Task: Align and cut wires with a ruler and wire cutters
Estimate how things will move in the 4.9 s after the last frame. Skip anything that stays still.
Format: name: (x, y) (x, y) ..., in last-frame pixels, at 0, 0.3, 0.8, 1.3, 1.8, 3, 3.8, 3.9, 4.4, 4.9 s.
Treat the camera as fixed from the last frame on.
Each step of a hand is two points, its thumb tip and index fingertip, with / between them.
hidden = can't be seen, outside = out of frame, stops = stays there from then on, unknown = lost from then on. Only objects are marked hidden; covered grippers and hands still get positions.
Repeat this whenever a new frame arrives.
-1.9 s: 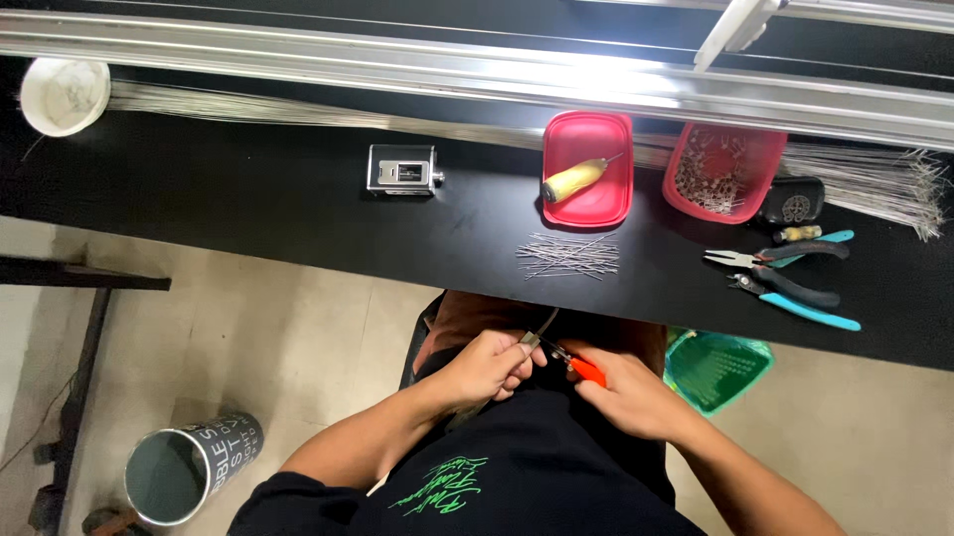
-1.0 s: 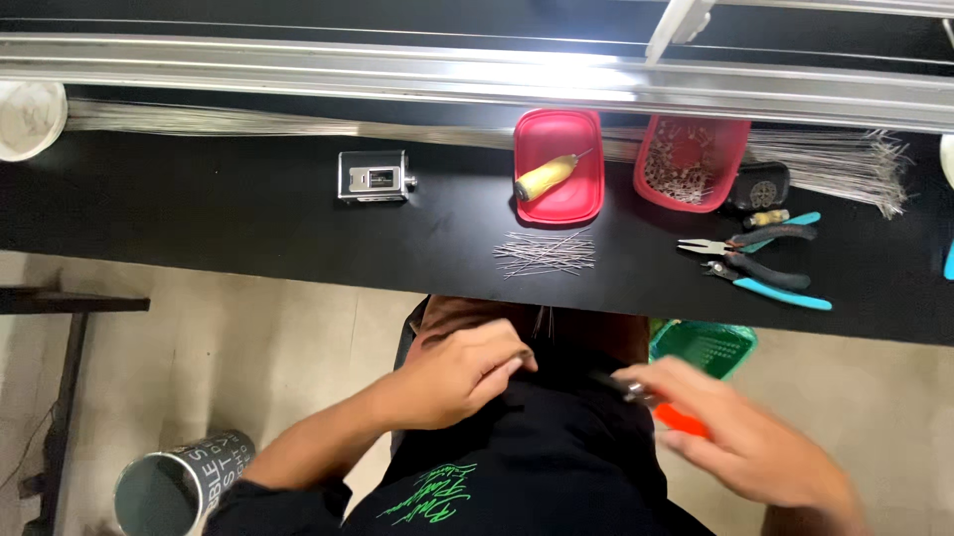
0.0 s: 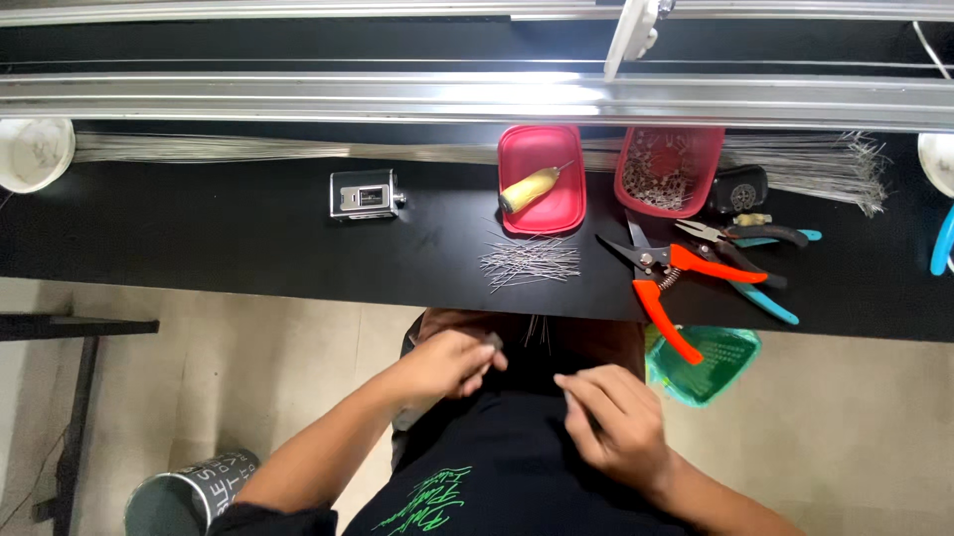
orange-handled wire cutters: (660, 272) (660, 272) (660, 272) (660, 272) (660, 272) (660, 272) (660, 272) (660, 272) (656, 275) (628, 407)
small steel ruler: (455, 375) (501, 351) (503, 357) (500, 361) (500, 360) (487, 373) (483, 378) (482, 375) (467, 399) (465, 397)
small bundle of thin wires: (537, 332) (540, 328) (540, 329) (538, 339) (540, 342) (518, 327) (518, 328) (517, 324) (515, 332) (512, 331)
left hand: (491, 352)/(499, 371) (527, 292)/(527, 294) (554, 313)/(550, 315) (552, 325)/(540, 330) (556, 325)/(542, 335) (516, 329)/(533, 343) (520, 325)/(523, 354) (516, 325)/(512, 357) (505, 357)/(510, 384) (501, 358)/(506, 385)
right hand: (575, 392)/(563, 373) (561, 342)/(557, 326) (533, 361)/(530, 340) (538, 362)/(534, 344) (539, 363)/(544, 343) (529, 305)/(530, 314) (529, 306)/(527, 315) (526, 342)/(527, 342) (624, 307)/(663, 258) (620, 419)/(592, 352)

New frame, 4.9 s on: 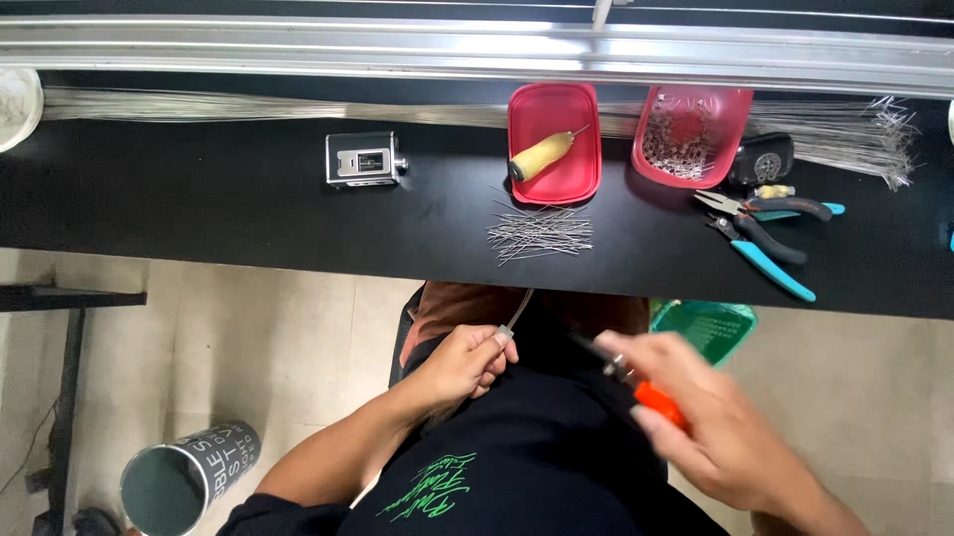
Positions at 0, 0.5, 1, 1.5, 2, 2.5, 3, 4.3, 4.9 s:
orange-handled wire cutters: (638, 384) (550, 354) (558, 364) (680, 291) (672, 232) (667, 240) stops
small steel ruler: (470, 374) (470, 372) (463, 379) (468, 282) (478, 250) (446, 374) (512, 332) (509, 347) (493, 344)
small bundle of thin wires: (522, 307) (520, 307) (545, 316) (545, 316) (545, 316) (545, 316) (550, 311) (555, 319) (538, 322)
left hand: (506, 334)/(512, 361) (505, 335)/(515, 357) (504, 334)/(516, 360) (541, 278)/(532, 285) (543, 251)/(575, 220) (495, 353)/(501, 373) (533, 280)/(523, 274) (559, 308)/(556, 314) (546, 324)/(540, 328)
right hand: (635, 397)/(608, 329) (558, 378)/(520, 344) (555, 385)/(535, 347) (658, 335)/(664, 263) (642, 259)/(670, 208) (612, 374)/(598, 358) (580, 332)/(565, 299) (555, 337)/(554, 320) (541, 360)/(556, 346)

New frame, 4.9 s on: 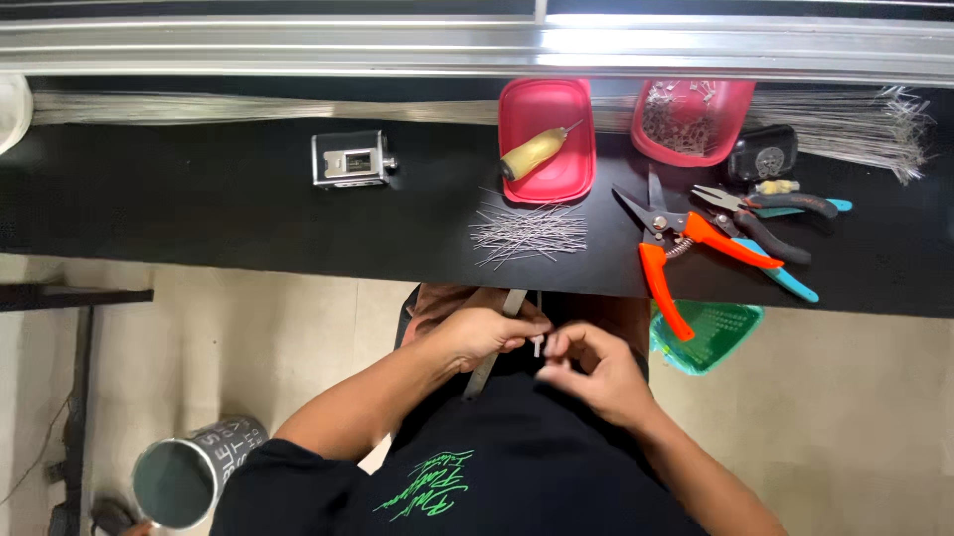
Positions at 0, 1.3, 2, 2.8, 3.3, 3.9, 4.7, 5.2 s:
orange-handled wire cutters: (671, 238) (671, 238) (671, 238) (674, 238) (587, 388) (545, 361) (686, 325) (666, 228)
small steel ruler: (493, 345) (485, 359) (484, 357) (453, 389) (457, 387) (462, 385) (468, 283) (484, 321)
small bundle of thin wires: (538, 325) (519, 312) (516, 306) (509, 315) (511, 314) (518, 313) (540, 330) (540, 330)
left hand: (547, 325)/(542, 329) (517, 312)/(528, 339) (523, 314)/(528, 337) (490, 350)/(501, 373) (493, 349)/(505, 371) (501, 346)/(517, 367) (528, 274)/(547, 252) (521, 378)/(545, 360)
right hand: (542, 362)/(557, 348) (521, 293)/(524, 294) (526, 295)/(531, 301) (635, 278)/(681, 228) (576, 410)/(554, 364) (541, 388)/(518, 373) (666, 369)/(652, 294) (631, 259)/(666, 205)

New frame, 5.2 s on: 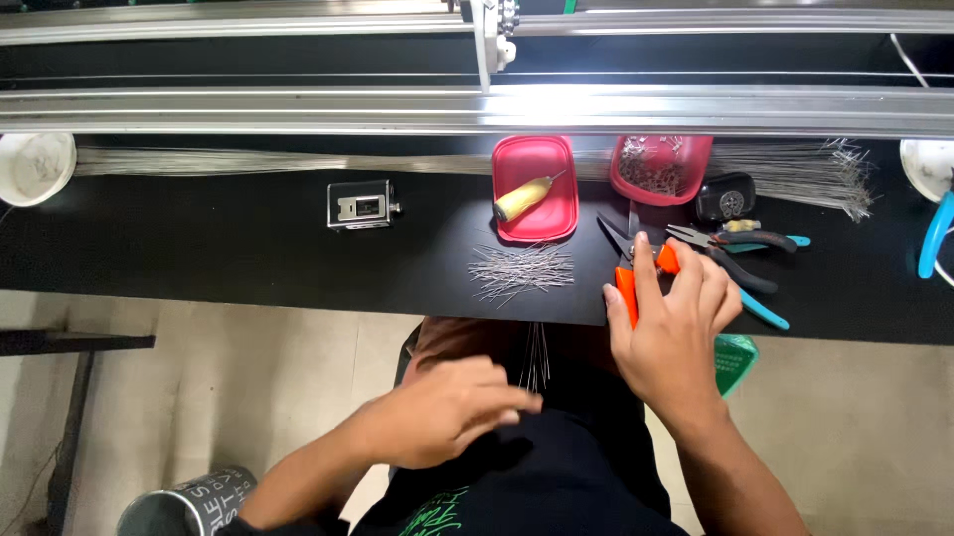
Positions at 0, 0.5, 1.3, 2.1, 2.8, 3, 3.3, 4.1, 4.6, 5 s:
orange-handled wire cutters: (645, 264) (642, 262) (642, 262) (642, 262) (642, 262) (642, 262) (642, 262) (642, 262) (641, 299) (565, 396)
small steel ruler: (482, 351) (494, 379) (501, 377) (483, 383) (487, 384) (486, 382) (485, 384) (457, 413) (457, 414) (456, 401)
small bundle of thin wires: (535, 354) (537, 359) (540, 359) (520, 374) (515, 338) (515, 338) (515, 339) (497, 337) (508, 339) (506, 335)
left hand: (515, 398)/(538, 382) (542, 321)/(542, 332) (553, 355)/(545, 363) (529, 388)/(522, 392) (513, 335)/(526, 370) (518, 332)/(529, 368) (520, 332)/(525, 355) (483, 366)/(496, 381) (494, 364)/(503, 384) (496, 356)/(503, 377)
right hand: (612, 289)/(639, 240) (579, 388)/(560, 363) (542, 384)/(531, 364) (519, 342)/(515, 336) (518, 313)/(522, 316) (514, 314)/(520, 315) (511, 312)/(517, 322) (601, 304)/(657, 243) (625, 326)/(632, 263) (562, 416)/(536, 383)

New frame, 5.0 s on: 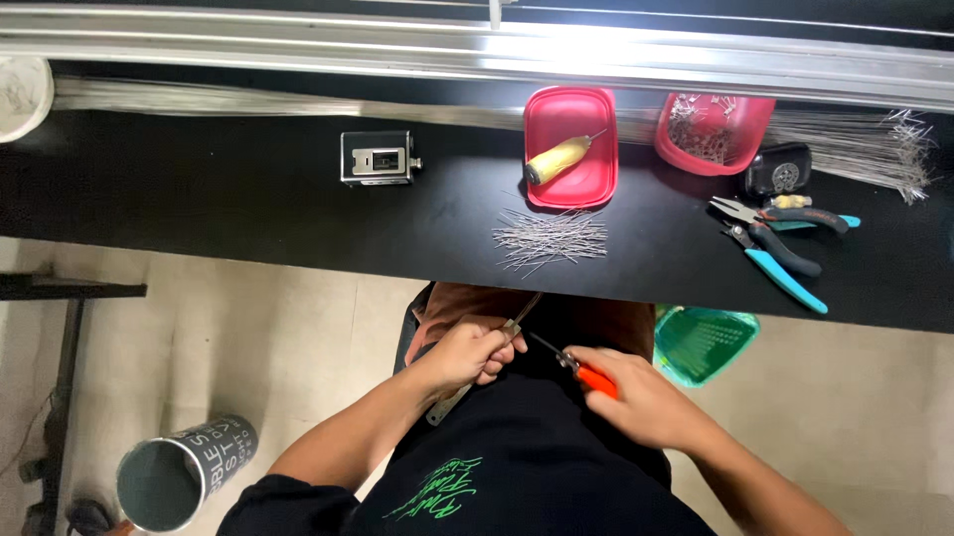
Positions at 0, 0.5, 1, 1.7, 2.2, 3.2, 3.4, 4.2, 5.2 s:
orange-handled wire cutters: (584, 372) (559, 354) (648, 408) (682, 232) stops
small steel ruler: (473, 374) (478, 377) (475, 377) (502, 298) (492, 341) (511, 344) (511, 343) (497, 346) (495, 375)
small bundle of thin wires: (528, 308) (535, 311) (554, 319) (554, 319) (553, 315) (551, 324) (554, 326) (542, 335) (556, 310)
left hand: (515, 329)/(521, 351) (520, 339)/(531, 352) (528, 340)/(540, 363) (568, 307)/(589, 278) (551, 307)/(544, 321) (566, 311)/(560, 315) (563, 314)/(561, 316) (543, 351)/(538, 352) (538, 333)/(549, 349)
right hand: (588, 396)/(560, 360) (546, 368)/(549, 371) (638, 432)/(607, 380) (651, 255)/(691, 205) (627, 396)/(638, 359) (549, 349)/(553, 331) (554, 348)/(558, 334) (554, 295)/(549, 303) (549, 316)/(578, 293)

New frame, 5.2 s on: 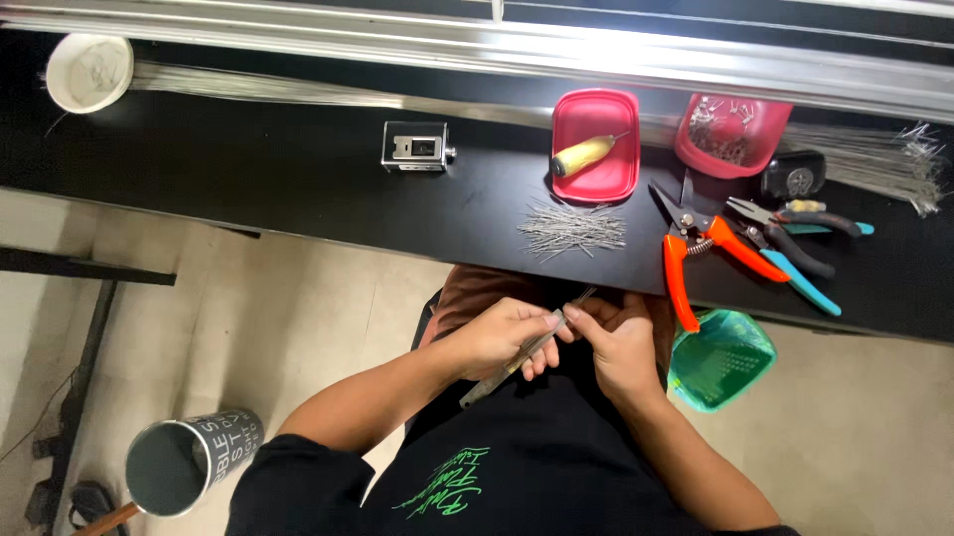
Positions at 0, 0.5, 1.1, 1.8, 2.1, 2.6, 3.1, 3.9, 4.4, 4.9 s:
orange-handled wire cutters: (695, 235) (695, 235) (695, 235) (665, 360) (602, 353) (578, 332) (596, 351) (698, 232) stops
small steel ruler: (513, 359) (510, 360) (492, 367) (498, 353) (498, 353) (498, 346) (499, 352) (542, 269) (507, 329) (537, 323)
small bundle of thin wires: (575, 301) (574, 297) (540, 299) (553, 296) (551, 295) (552, 291) (571, 294) (570, 300) (570, 304) (582, 306)
left hand: (558, 321)/(567, 338) (554, 319)/(563, 339) (526, 316)/(534, 335) (537, 312)/(542, 334) (540, 314)/(541, 331) (542, 310)/(540, 324) (545, 318)/(556, 337) (600, 265)/(638, 236) (565, 292)/(559, 303) (591, 290)/(592, 293)
right hand: (567, 308)/(597, 289) (561, 305)/(589, 283) (668, 292)/(721, 247) (677, 380)/(650, 300) (604, 378)/(591, 366) (561, 338)/(572, 347) (592, 370)/(578, 338) (673, 253)/(708, 207) (681, 288)/(705, 240) (586, 357)/(581, 341)

